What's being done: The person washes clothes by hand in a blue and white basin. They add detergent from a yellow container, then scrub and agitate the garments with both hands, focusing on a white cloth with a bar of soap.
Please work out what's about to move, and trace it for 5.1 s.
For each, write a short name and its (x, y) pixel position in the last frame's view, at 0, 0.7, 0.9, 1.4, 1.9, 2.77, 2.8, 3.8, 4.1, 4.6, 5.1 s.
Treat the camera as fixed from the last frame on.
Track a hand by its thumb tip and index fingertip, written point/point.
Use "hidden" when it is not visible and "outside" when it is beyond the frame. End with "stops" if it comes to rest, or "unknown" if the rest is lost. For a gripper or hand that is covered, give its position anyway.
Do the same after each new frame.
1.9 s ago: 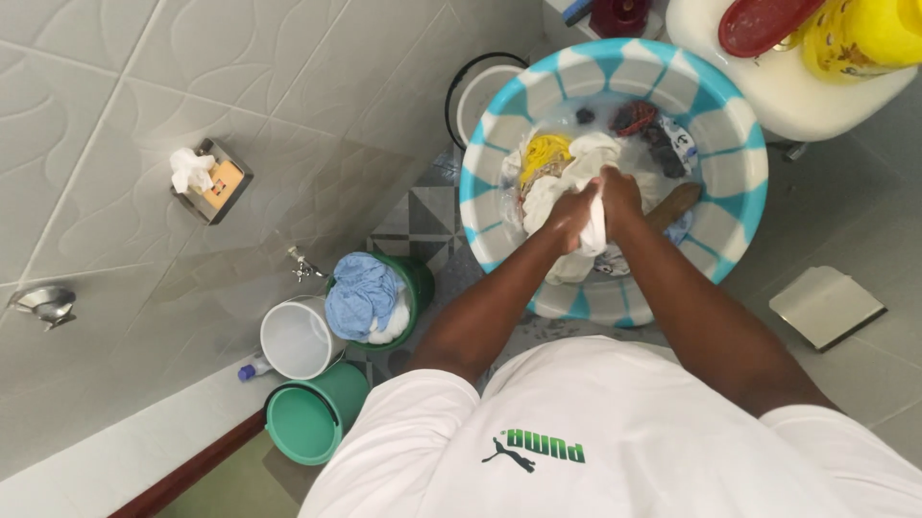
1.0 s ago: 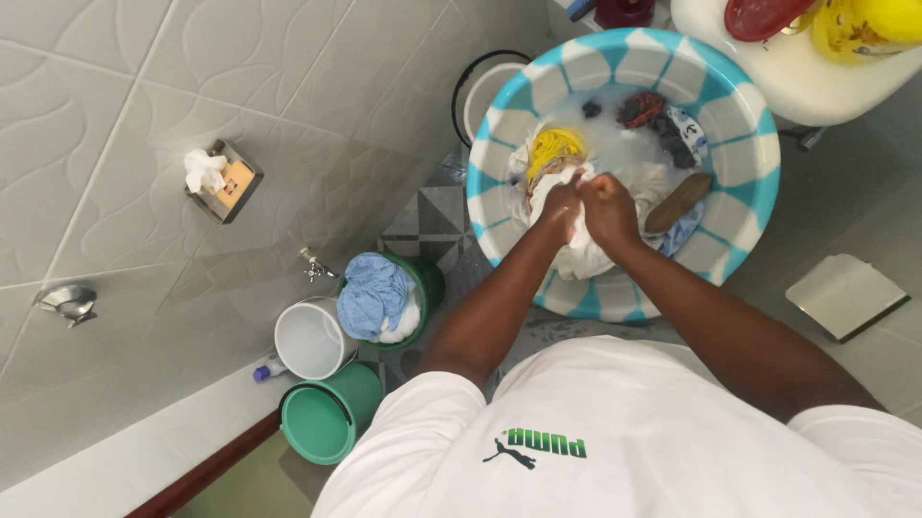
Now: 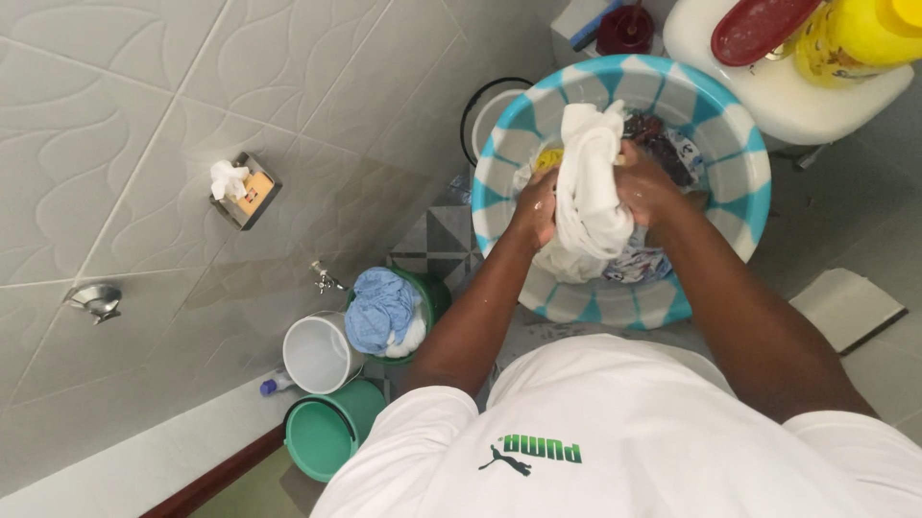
white cloth: (588, 190) (587, 194) (610, 212) (602, 212) (570, 219) (571, 191) (570, 188) (585, 195) (582, 205) (597, 191) (586, 177)
pale yellow bar of soap: hidden (616, 166) (614, 171) (610, 183) (605, 197) hidden hidden hidden (605, 183) stops
left hand: (559, 155)/(575, 153) (601, 157)/(610, 167) (626, 166)/(640, 181) (593, 170)/(585, 188) (608, 178)/(604, 173) (529, 150)/(564, 150) (532, 153)/(560, 157) (600, 183)/(618, 188) (573, 155)/(591, 167) (609, 195)/(607, 183) (565, 153)/(597, 157)
right hand: (593, 163)/(594, 155) (621, 168)/(630, 168) (637, 164)/(628, 169) (647, 177)/(649, 162) (585, 195)/(597, 187) (598, 178)/(589, 165) (601, 175)/(595, 160) (606, 174)/(596, 168) (597, 192)/(596, 179) (597, 159)/(590, 156) (579, 196)/(584, 173)

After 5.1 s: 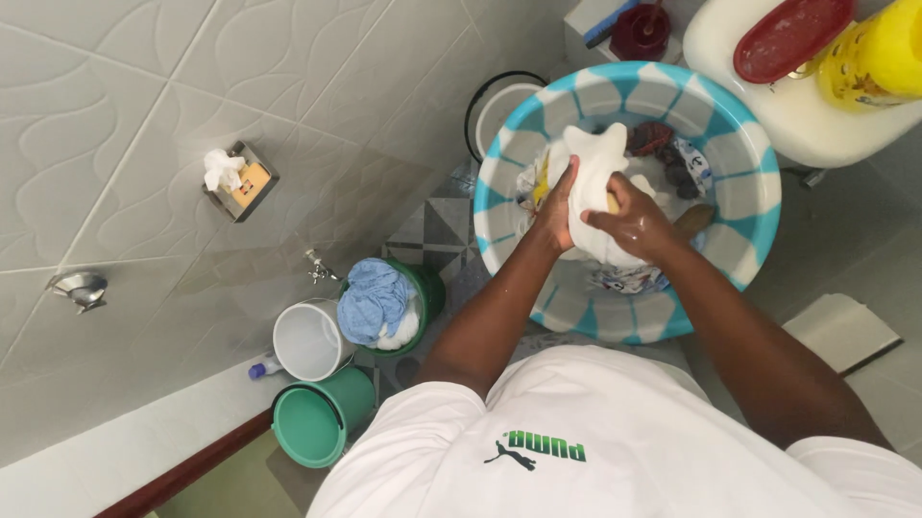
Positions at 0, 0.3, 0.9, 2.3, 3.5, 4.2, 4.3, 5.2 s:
white cloth: (595, 190) (606, 209) (624, 224) (595, 212) (597, 184) (608, 215) (613, 220) (582, 182)
pale yellow bar of soap: (612, 201) hidden hidden (626, 171) (603, 217) hidden hidden (614, 191)
left hand: (575, 164)/(608, 169) (594, 185)/(611, 193) (639, 212)/(638, 199) (578, 175)/(597, 191) (583, 164)/(611, 172) (603, 182)/(623, 191) (598, 183)/(617, 194) (582, 190)/(589, 197)
right hand: (587, 211)/(594, 187) (629, 154)/(628, 157) (631, 164)/(623, 167) (608, 190)/(608, 174) (592, 222)/(600, 200) (629, 144)/(620, 156) (632, 147)/(620, 152) (598, 189)/(606, 191)

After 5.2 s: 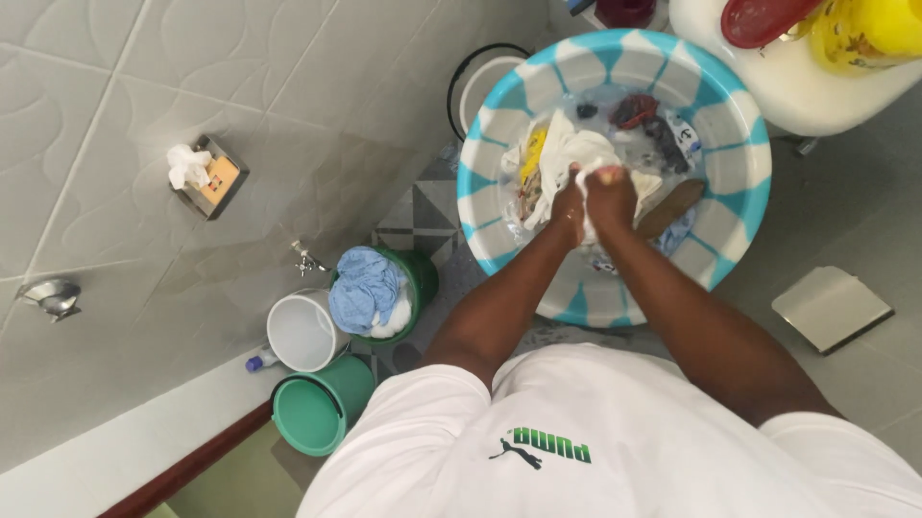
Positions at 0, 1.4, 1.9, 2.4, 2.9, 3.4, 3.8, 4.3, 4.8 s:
white cloth: (576, 165) (583, 189) (589, 170) (608, 193) (601, 166) (600, 188) (582, 204) (583, 195) (605, 172)
pale yellow bar of soap: (609, 174) (601, 184) (597, 196) (593, 207) (588, 219) (592, 207) (595, 198) (605, 183) (634, 126)
left hand: (576, 173)/(584, 180) (566, 166)/(598, 173) (594, 164)/(615, 167) (604, 166)/(610, 170) (579, 174)/(595, 190) (588, 181)/(602, 194) (572, 152)/(587, 159) (589, 177)/(598, 182) (592, 188)/(571, 179)
right hand: (593, 172)/(601, 175) (588, 203)/(586, 179) (583, 181)/(590, 165) (607, 140)/(603, 130) (580, 218)/(588, 199) (621, 163)/(609, 182) (583, 214)/(585, 192) (593, 177)/(607, 171) (615, 147)/(621, 125)

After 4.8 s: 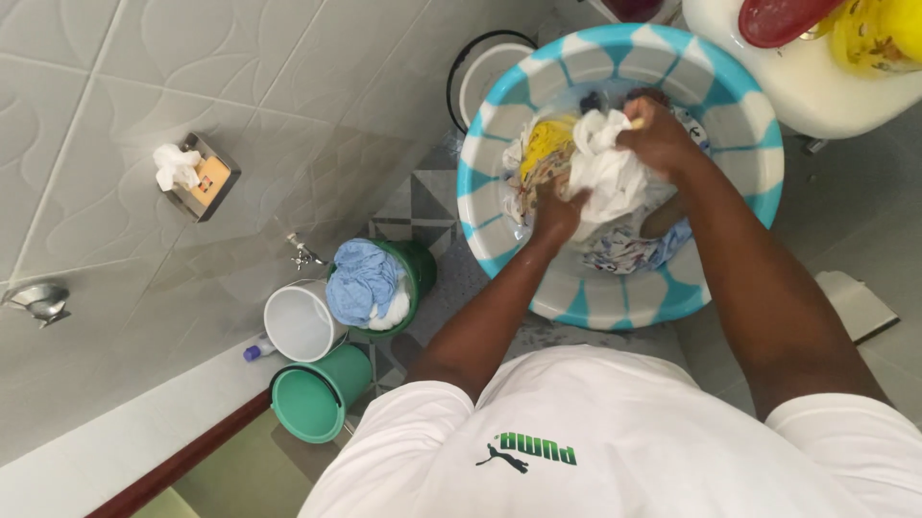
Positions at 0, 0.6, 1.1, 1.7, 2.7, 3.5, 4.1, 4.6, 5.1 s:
white cloth: (605, 170) (579, 155) (580, 169) (592, 174) (603, 208) (603, 200) (606, 207) (595, 186) (579, 220)
pale yellow bar of soap: (637, 124) (620, 137) (607, 147) hidden hidden hidden hidden hidden (598, 199)
left hand: (592, 187)/(570, 176) (571, 167)/(588, 178) (570, 162)/(593, 174) (592, 174)/(608, 182) (604, 163)/(619, 174) (578, 174)/(595, 183) (589, 171)/(609, 184) (626, 182)/(628, 188) (576, 175)/(592, 184)
right hand: (616, 145)/(623, 121) (592, 159)/(604, 165) (580, 171)/(591, 145) (593, 155)/(588, 150) (603, 134)/(600, 132) (602, 158)/(607, 156) (594, 167)/(594, 154) (605, 157)/(611, 160) (572, 198)/(590, 185)

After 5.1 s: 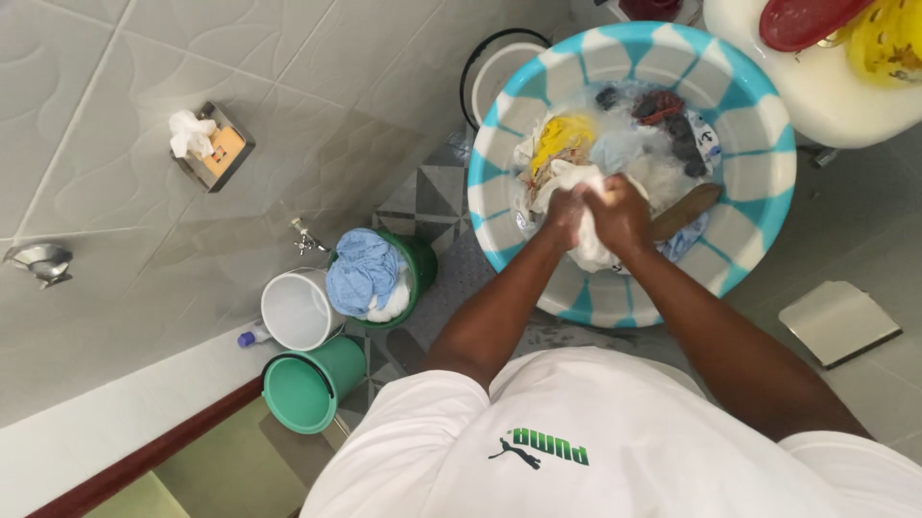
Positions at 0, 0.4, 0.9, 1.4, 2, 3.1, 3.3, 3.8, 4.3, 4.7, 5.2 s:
white cloth: (588, 216) (608, 190) (611, 209) (606, 211) (590, 191) (580, 169) (578, 155) (581, 197) (592, 205) (600, 213) (592, 192)
pale yellow bar of soap: (609, 196) (611, 185) (614, 172) (616, 160) (617, 176) (587, 189) (582, 191) (596, 154) (602, 172) hidden hidden
left hand: (588, 171)/(602, 182) (605, 164)/(616, 179) (603, 158)/(607, 163) (586, 174)/(602, 188) (585, 152)/(604, 157) (580, 166)/(586, 167) (569, 161)/(591, 162) (561, 156)/(584, 160) (572, 150)/(587, 164) (599, 191)/(611, 197) (589, 159)/(597, 162)
right hand: (584, 193)/(602, 181) (616, 151)/(606, 142) (613, 155)/(621, 162) (600, 175)/(602, 155) (605, 164)/(613, 165) (593, 151)/(609, 156) (573, 173)/(593, 171) (577, 176)/(583, 159) (584, 164)/(600, 167) (603, 165)/(597, 169) (606, 134)/(621, 138)

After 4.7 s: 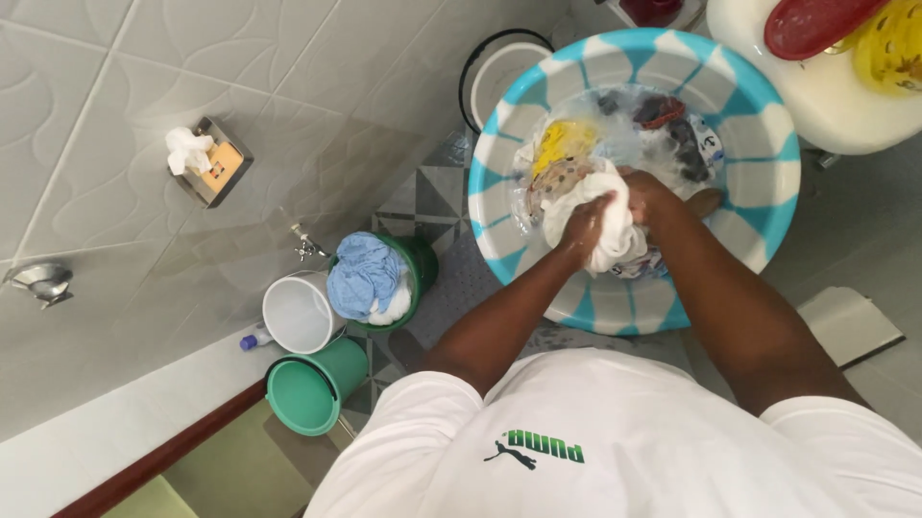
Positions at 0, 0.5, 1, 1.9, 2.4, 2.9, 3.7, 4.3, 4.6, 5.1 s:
white cloth: (602, 216) (593, 196) (593, 205) (576, 189) (585, 200) (590, 194) (606, 152) (623, 184) (604, 178) (593, 169)
pale yellow bar of soap: hidden hidden hidden (599, 185) (603, 182) (605, 186) (647, 144) (632, 160) (624, 169) (607, 169)
left hand: (601, 194)/(613, 199) (590, 162)/(598, 164) (610, 184)/(619, 182) (585, 158)/(595, 160) (582, 154)/(602, 162) (596, 178)/(605, 181) (605, 149)/(607, 168) (623, 176)/(630, 167) (587, 156)/(600, 166) (582, 140)/(602, 150)
right hand: (604, 168)/(598, 171) (606, 137)/(622, 141) (603, 162)/(593, 165) (589, 173)/(601, 172) (588, 195)/(597, 174) (597, 186)/(611, 173) (612, 142)/(628, 148) (628, 142)/(621, 142) (596, 172)/(606, 164) (599, 154)/(615, 151)

